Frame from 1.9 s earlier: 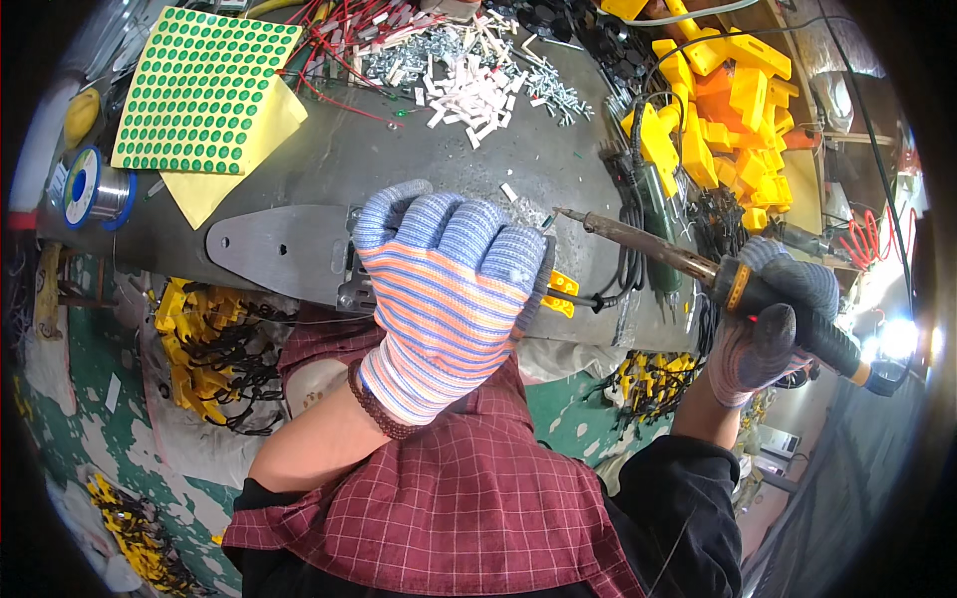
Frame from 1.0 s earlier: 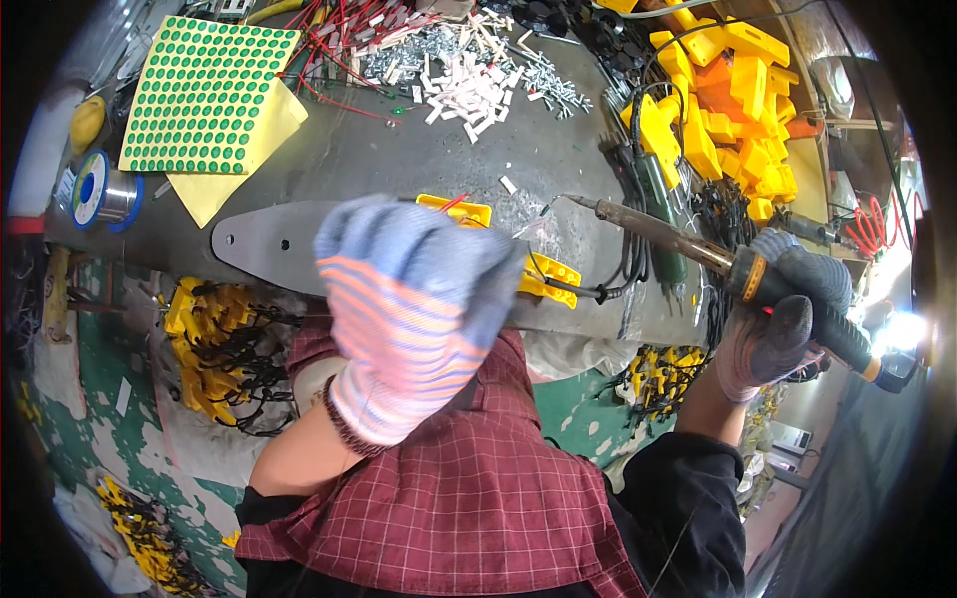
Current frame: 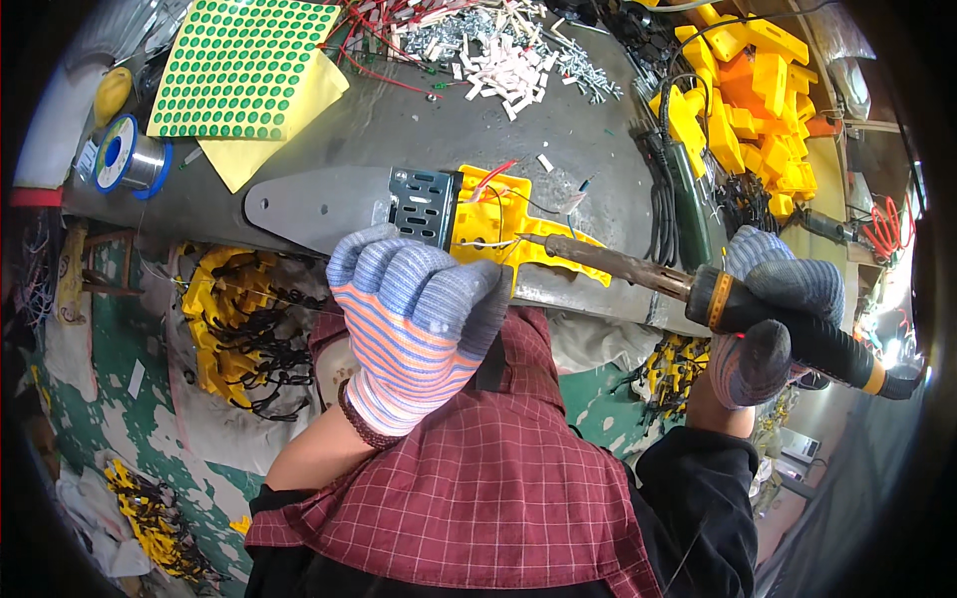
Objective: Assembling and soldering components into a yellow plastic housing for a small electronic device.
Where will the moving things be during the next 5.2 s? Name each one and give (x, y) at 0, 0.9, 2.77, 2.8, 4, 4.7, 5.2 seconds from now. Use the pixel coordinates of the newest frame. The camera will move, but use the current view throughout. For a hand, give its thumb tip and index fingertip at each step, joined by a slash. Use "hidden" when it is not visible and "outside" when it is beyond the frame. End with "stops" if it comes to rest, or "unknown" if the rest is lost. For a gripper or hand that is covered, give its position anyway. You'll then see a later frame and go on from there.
soldering iron: (715, 299) (717, 314) (594, 11) stops
black power cord: (662, 224) (662, 224) (662, 224) (662, 224) (662, 224) (662, 224) (609, 239)
left hand: (485, 293)/(491, 278) (494, 294)/(499, 273) (476, 244)/(481, 223) (476, 245)/(482, 223) (492, 258)/(497, 238) (492, 266)/(499, 245) (487, 216)/(485, 205)
right hand: (735, 333)/(745, 273) (734, 368)/(756, 293) (531, 246)/(545, 223) (524, 247)/(539, 220) (536, 251)/(541, 238) (544, 289)/(540, 257) (601, 267)/(609, 237)

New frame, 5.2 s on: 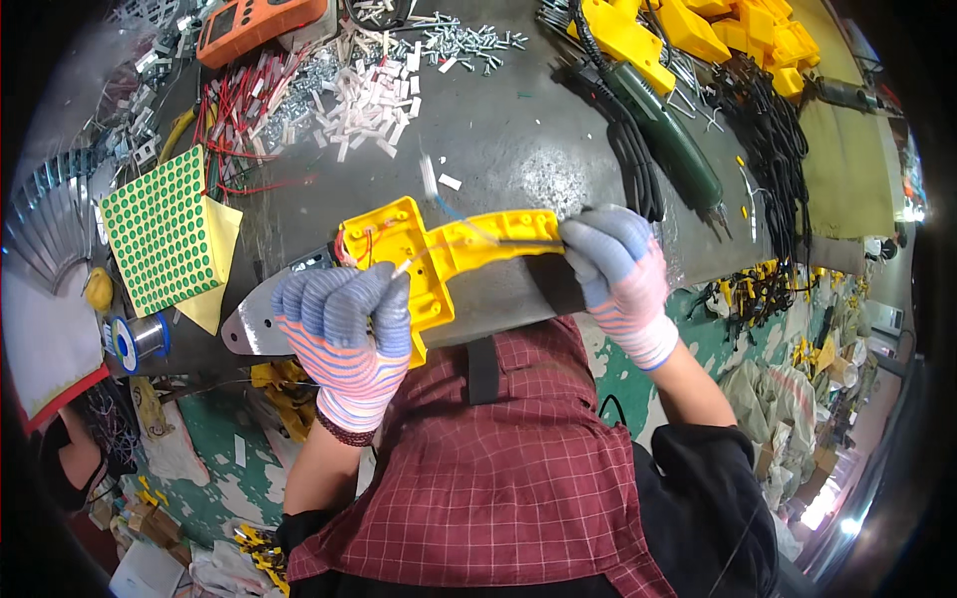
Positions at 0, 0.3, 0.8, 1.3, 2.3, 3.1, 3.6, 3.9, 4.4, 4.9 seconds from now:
yellow housing with metal blade: (401, 269) (379, 238) (371, 248) (367, 239) (362, 249) (362, 249) (362, 249) (362, 249) (370, 247) (374, 250)
small metal thermostat switch: hidden hidden hidden hidden hidden hidden hidden hidden (623, 326) (547, 342)
black power cord: (550, 244) (513, 158) (511, 196) (518, 182) (558, 199) stops
left hand: (403, 278)/(390, 274) (370, 236)/(352, 236) (363, 254)/(349, 243) (375, 285)/(346, 263) (96, 105)/(93, 93) (326, 488)/(318, 452) (363, 442)/(379, 417) (381, 418)/(390, 394) (347, 316)/(278, 239) (353, 327)/(268, 250)
right hand: (574, 257)/(565, 227) (542, 187)/(528, 149) (533, 223)/(522, 169) (542, 229)/(541, 159) (533, 278)/(521, 252) (385, 462)/(312, 407) (527, 432)/(474, 422) (552, 393)/(500, 388) (577, 235)/(551, 240) (481, 239)/(458, 254)

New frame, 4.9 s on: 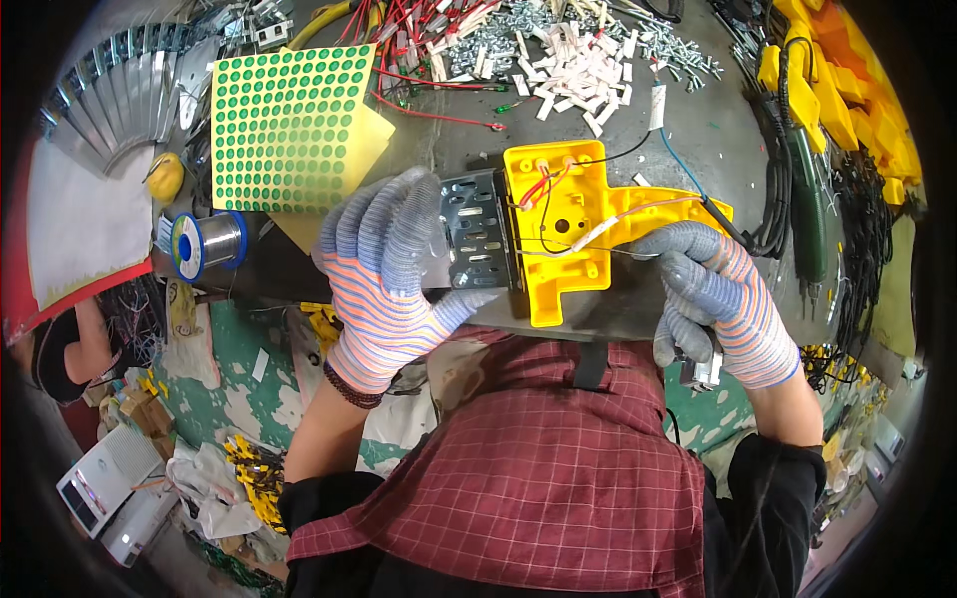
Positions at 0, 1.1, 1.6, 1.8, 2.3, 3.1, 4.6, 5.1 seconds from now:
small metal thermostat switch: (703, 369) (694, 366) (689, 371) (692, 372) (676, 375) hidden (596, 369) (593, 265)
left hand: (495, 293)/(432, 183) (496, 292)/(437, 189) (498, 292)/(440, 190) (494, 294)/(438, 194) (498, 290)/(439, 187) (503, 274)/(533, 215) (536, 294)/(525, 205) (544, 281)/(532, 189)
right hand: (679, 256)/(640, 257) (671, 250)/(635, 251) (672, 250)/(633, 250) (672, 253)/(634, 251) (645, 256)/(607, 255) (591, 247)/(590, 209) (558, 388)/(590, 301) (602, 278)/(558, 235)

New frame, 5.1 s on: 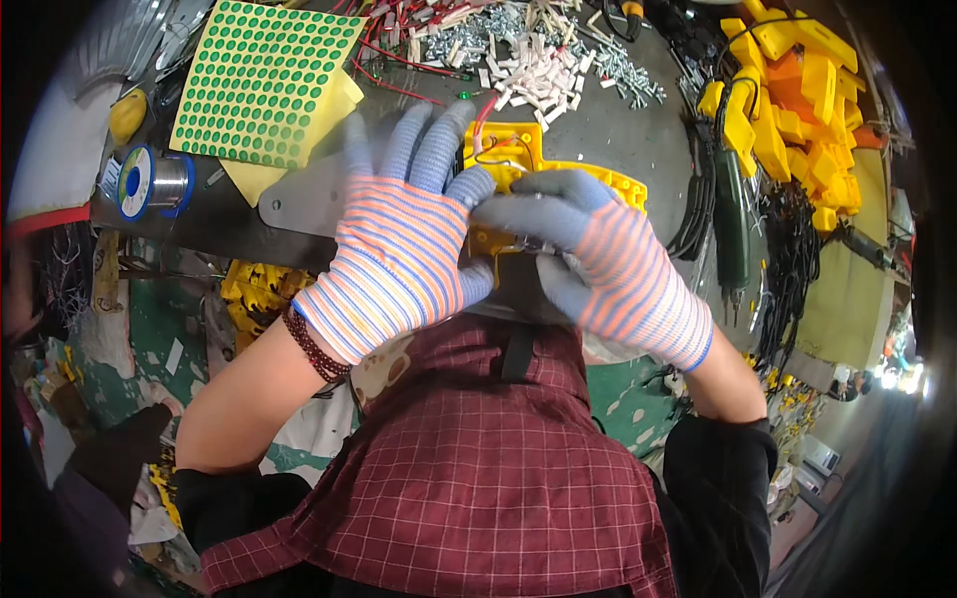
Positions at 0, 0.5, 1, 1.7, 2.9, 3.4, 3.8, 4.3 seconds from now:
yellow housing with metal blade: (501, 194) (502, 193) (502, 188) (498, 192) (532, 196) (533, 198) (529, 203) (520, 204)
small metal thermostat switch: (531, 239) (536, 231) (535, 206) (538, 214) (545, 254) (551, 238) (541, 255) (542, 268)
left hand: (478, 260)/(476, 173) (477, 272)/(471, 185) (479, 267)/(464, 189) (482, 266)/(471, 184) (472, 242)/(504, 190) (524, 284)/(502, 225) (508, 283)/(520, 238) (501, 273)/(504, 240)
right hand: (537, 255)/(502, 205) (530, 290)/(533, 204) (539, 242)/(537, 169) (518, 240)/(533, 192) (560, 276)/(524, 244) (591, 281)/(569, 208) (574, 286)/(584, 219) (572, 275)/(540, 247)

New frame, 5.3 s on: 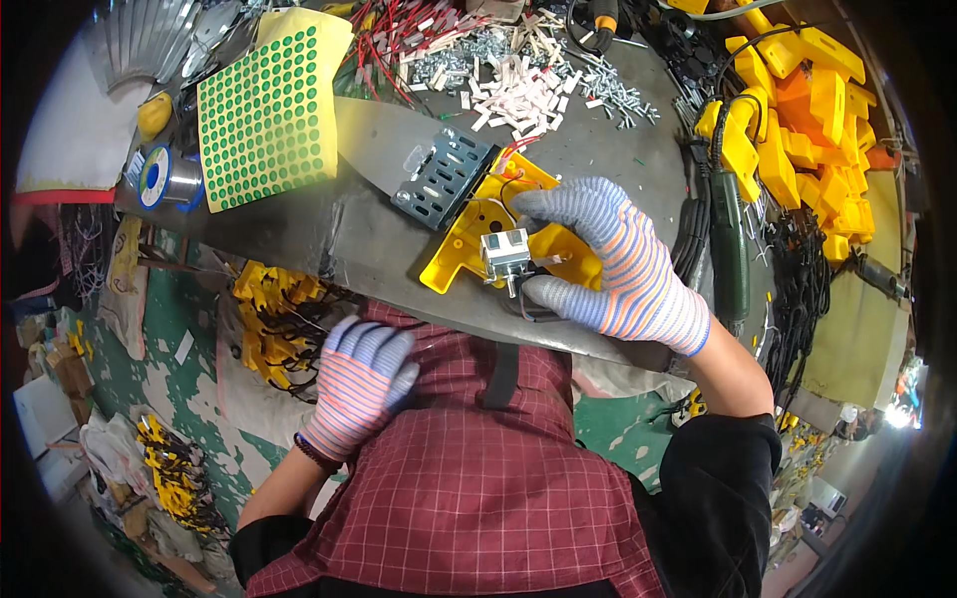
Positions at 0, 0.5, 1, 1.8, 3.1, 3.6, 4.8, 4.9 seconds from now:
soldering iron: (606, 24) (606, 24) (606, 24) (635, 15) (657, 182) stops
strand of solder wire: hidden hidden (408, 397) (426, 214) (469, 256) (489, 257) hidden hidden
left hand: (408, 368)/(409, 340) (362, 389)/(367, 378) (384, 378)/(376, 347) (380, 223)/(383, 208) (418, 247)/(423, 227) (442, 255)/(449, 233) (411, 126)/(412, 105) (495, 163)/(494, 129)
right hand: (540, 289)/(523, 205) (567, 270)/(560, 198) (468, 410)/(439, 372) outside (684, 156)/(670, 160) (683, 163)/(668, 159) (674, 166)/(662, 172) (675, 168)/(662, 172)

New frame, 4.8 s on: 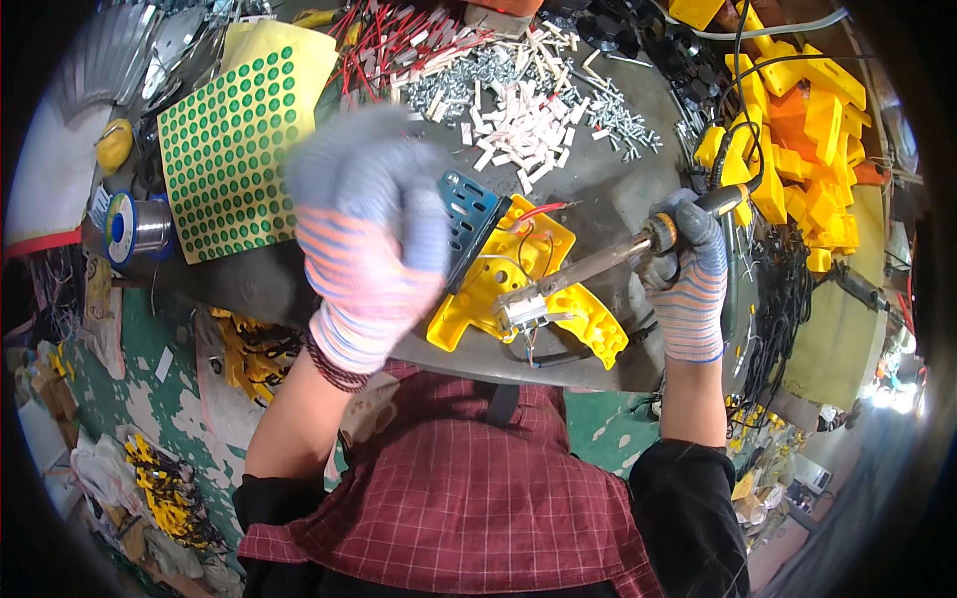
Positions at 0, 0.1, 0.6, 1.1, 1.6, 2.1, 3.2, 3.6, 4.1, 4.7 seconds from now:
strand of solder wire: hidden hidden (356, 247) (345, 272) (345, 272) (345, 272) (345, 272) (345, 272) hidden hidden
left hand: (415, 174)/(417, 152) (511, 220)/(514, 185) (525, 221)/(552, 204) (504, 251)/(506, 235) (491, 281)/(489, 265) (492, 283)/(490, 267) (490, 292)/(497, 273) (492, 291)/(489, 279) (495, 293)/(491, 284) (494, 298)/(490, 291)
right hand: (684, 208)/(669, 211) (686, 214)/(670, 214) (691, 208)/(678, 211) (689, 211)/(675, 216) (697, 216)/(680, 213) (692, 209)/(680, 207) (689, 215)/(674, 196) (699, 213)/(681, 195) (698, 215)/(680, 203) (696, 214)/(679, 204)

